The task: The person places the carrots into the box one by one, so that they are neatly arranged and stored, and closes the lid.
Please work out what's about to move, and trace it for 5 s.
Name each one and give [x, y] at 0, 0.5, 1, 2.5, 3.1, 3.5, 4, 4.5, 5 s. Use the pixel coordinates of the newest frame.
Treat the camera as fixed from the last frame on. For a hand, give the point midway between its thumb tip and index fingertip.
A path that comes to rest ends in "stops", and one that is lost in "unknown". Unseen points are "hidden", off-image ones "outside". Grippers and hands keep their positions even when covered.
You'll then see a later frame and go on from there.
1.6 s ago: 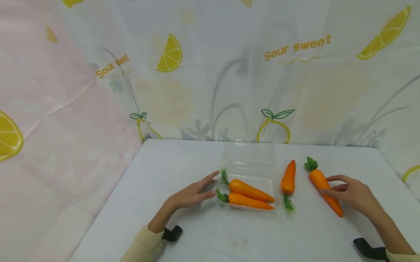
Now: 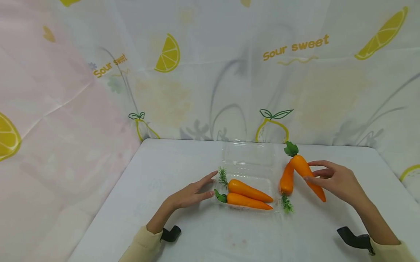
toy carrot with broad leaves: [306, 174] [290, 170] [275, 169] [251, 176] [250, 180] stops
right hand: [305, 173] [288, 169] [274, 168] [247, 177] [245, 181] [246, 182] [255, 177] [268, 174] [279, 176]

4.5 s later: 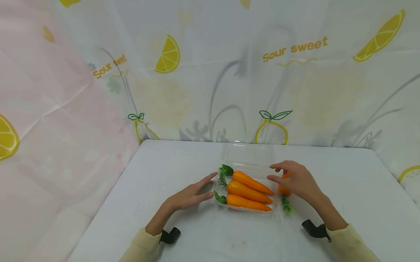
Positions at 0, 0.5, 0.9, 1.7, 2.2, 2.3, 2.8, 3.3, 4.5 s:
toy carrot with feathery leaves: [284, 185] [284, 185] [287, 176] [286, 176] [288, 180] [288, 179] [294, 179] [302, 181] [309, 183]
right hand: [267, 175] [279, 177] [285, 177] [284, 180] [283, 180] [284, 180] [291, 181] [297, 182] [303, 183]

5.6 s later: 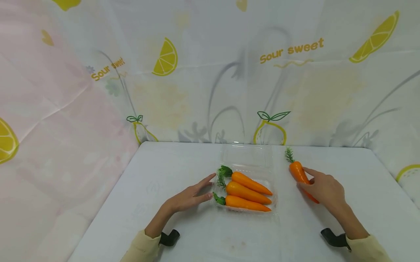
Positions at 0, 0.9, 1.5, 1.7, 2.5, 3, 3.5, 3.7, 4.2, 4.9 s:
toy carrot with feathery leaves: [303, 180] [301, 179] [291, 180] [286, 180] [264, 179] [252, 179] [247, 185] [247, 188] [246, 191] [247, 195]
right hand: [299, 178] [298, 178] [287, 178] [282, 178] [261, 178] [249, 179] [243, 187] [243, 190] [244, 196] [246, 200]

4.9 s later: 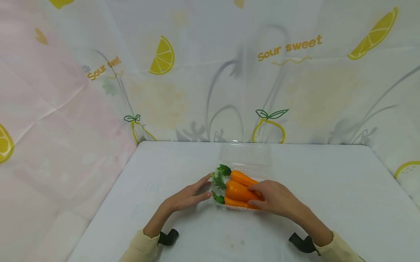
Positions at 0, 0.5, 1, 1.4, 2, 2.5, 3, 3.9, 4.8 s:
right hand: [245, 199] [252, 190] [266, 172] [270, 167] [269, 172] stops

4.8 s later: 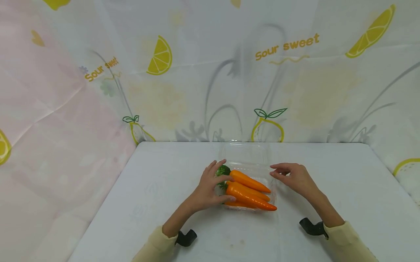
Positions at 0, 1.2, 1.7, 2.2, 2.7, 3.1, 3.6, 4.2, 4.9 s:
left hand: [230, 190] [223, 187] [219, 182] [228, 192] [229, 191] [228, 190] [216, 177] [207, 156] [214, 157]
right hand: [269, 172] [268, 172] [268, 172] [268, 172] [268, 172] [268, 172] [268, 172] [272, 158] [268, 159]

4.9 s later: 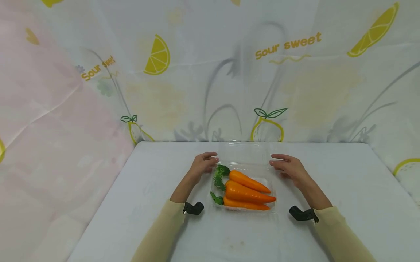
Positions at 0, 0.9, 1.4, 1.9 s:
clear plastic box with hinged lid: [243, 175] [244, 176] [244, 186] [244, 187]
left hand: [214, 157] [209, 158] [209, 172] [206, 190]
right hand: [268, 159] [271, 162] [273, 178] [275, 196]

